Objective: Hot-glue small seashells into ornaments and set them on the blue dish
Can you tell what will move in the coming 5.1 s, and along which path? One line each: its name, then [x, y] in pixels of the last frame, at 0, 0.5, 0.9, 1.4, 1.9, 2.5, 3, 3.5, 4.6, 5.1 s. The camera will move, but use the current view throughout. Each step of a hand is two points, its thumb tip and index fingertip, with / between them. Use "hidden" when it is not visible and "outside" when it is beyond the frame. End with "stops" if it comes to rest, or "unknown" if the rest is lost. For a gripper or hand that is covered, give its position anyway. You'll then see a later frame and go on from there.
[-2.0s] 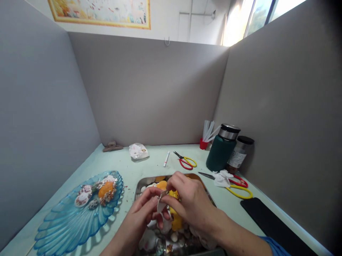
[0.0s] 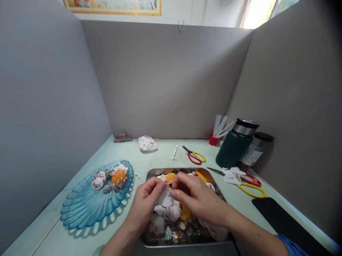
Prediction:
white scallop shell ornament: [166, 196] [167, 193] [169, 194] [169, 195] [170, 191] stops
left hand: [166, 182]/[165, 192] [165, 180]/[166, 183] [165, 181]/[169, 185] [168, 184]/[168, 191] [170, 184]/[174, 184] [171, 184]/[175, 187] [172, 185]/[176, 184] [166, 182]/[171, 177] [167, 184]/[168, 185] [169, 184]/[171, 183]
right hand: [172, 192]/[176, 195] [173, 188]/[175, 192] [173, 184]/[172, 187] [175, 189]/[172, 191] [174, 182]/[172, 183] [174, 187]/[168, 187] [176, 186]/[168, 185] [177, 185]/[169, 182] [176, 187]/[174, 190] [175, 184]/[174, 186]

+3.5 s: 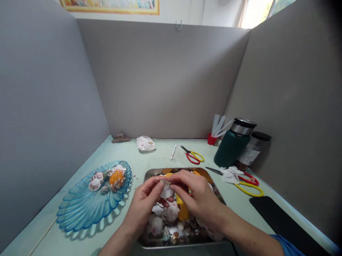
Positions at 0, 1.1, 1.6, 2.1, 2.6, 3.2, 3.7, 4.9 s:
left hand: [163, 182]/[169, 178] [164, 184]/[166, 186] [166, 185]/[169, 184] [167, 186]/[169, 186] [165, 183]/[168, 181] [166, 185]/[165, 194] [166, 185]/[169, 189] [165, 183]/[173, 181]
right hand: [174, 186]/[166, 183] [173, 188]/[171, 190] [173, 185]/[171, 186] [172, 188]/[167, 189] [173, 186]/[173, 189] [170, 192]/[172, 199] [171, 188]/[173, 194] [173, 184]/[174, 192]

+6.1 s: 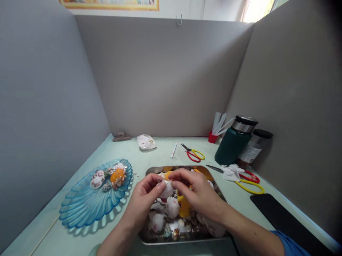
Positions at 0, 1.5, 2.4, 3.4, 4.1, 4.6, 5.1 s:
left hand: [166, 182]/[164, 184] [170, 185]/[166, 168] [170, 191]/[171, 175] [168, 183]/[173, 183] [171, 185]/[174, 183] [166, 180]/[173, 181] [171, 183]/[173, 183]
right hand: [174, 182]/[167, 182] [173, 183]/[172, 190] [172, 187]/[164, 185] [173, 182]/[168, 183] [175, 183]/[168, 183] [174, 183]/[171, 184] [174, 181]/[175, 185]

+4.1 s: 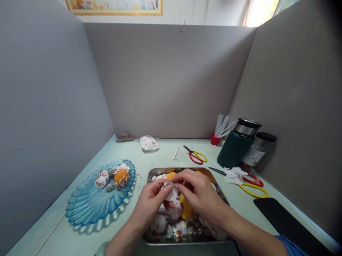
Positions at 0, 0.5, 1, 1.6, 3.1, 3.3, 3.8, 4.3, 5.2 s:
white scallop shell ornament: [171, 192] [172, 191] [172, 191] [172, 190] [169, 191] [170, 192] [170, 194] [171, 189] [95, 183]
left hand: [174, 185]/[176, 184] [169, 181]/[175, 183] [174, 184]/[175, 184] [172, 184]/[173, 184] [170, 183]/[173, 186] [171, 184]/[173, 188] [172, 185]/[173, 191] [167, 183]/[176, 182] [100, 185]/[95, 177]
right hand: [177, 184]/[171, 184] [176, 184]/[174, 185] [177, 182]/[177, 186] [176, 182]/[178, 188] [174, 184]/[177, 192] [174, 184]/[180, 194] [174, 185]/[182, 197] [177, 180]/[180, 188] [188, 174]/[188, 180]

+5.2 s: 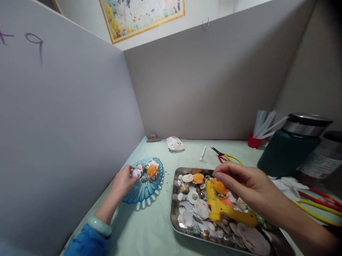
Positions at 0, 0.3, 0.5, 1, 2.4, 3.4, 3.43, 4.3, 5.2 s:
yellow hot glue gun: [220, 207] [220, 207] [220, 207] [220, 207] [224, 201] [248, 180] [248, 180] [225, 173] [228, 181]
orange scallop shell: [198, 178] [198, 178] [198, 178] [198, 178] [200, 178] [198, 180] [198, 178] [204, 185] [192, 180]
left hand: [138, 176]/[134, 169] [137, 176]/[132, 173] [135, 176]/[131, 172] [138, 176]/[137, 170] [195, 186]/[198, 184] [197, 183]/[198, 183] [196, 180]/[197, 180] [202, 183]/[202, 179] [191, 176]/[196, 175]
right hand: [214, 175]/[215, 181] [219, 176]/[219, 181] [221, 175]/[221, 181] [221, 178]/[221, 184] [238, 212]/[229, 198] [239, 190]/[231, 184] [238, 190]/[231, 183] [213, 185]/[212, 176] [219, 191]/[216, 189]

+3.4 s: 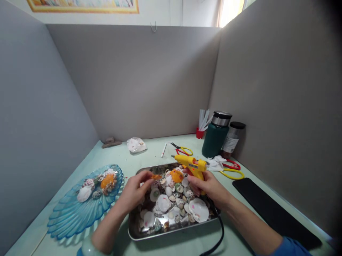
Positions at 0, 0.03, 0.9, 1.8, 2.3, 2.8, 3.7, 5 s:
yellow hot glue gun: [193, 166] [193, 166] [176, 164] [177, 170] [175, 180] [175, 179] [174, 180] [175, 182]
orange scallop shell: [157, 177] [156, 175] [159, 180] [146, 175] [144, 179] [146, 181] [145, 182] [138, 180]
left hand: [156, 180]/[157, 180] [154, 178]/[156, 177] [158, 179]/[159, 175] [148, 175]/[155, 173] [151, 176]/[153, 179] [153, 177]/[153, 181] [153, 177]/[154, 181] [147, 176]/[148, 176]
right hand: [187, 176]/[183, 172] [186, 176]/[182, 172] [167, 178]/[167, 170] [173, 182]/[171, 180] [171, 194]/[167, 188] [170, 192]/[168, 188] stops

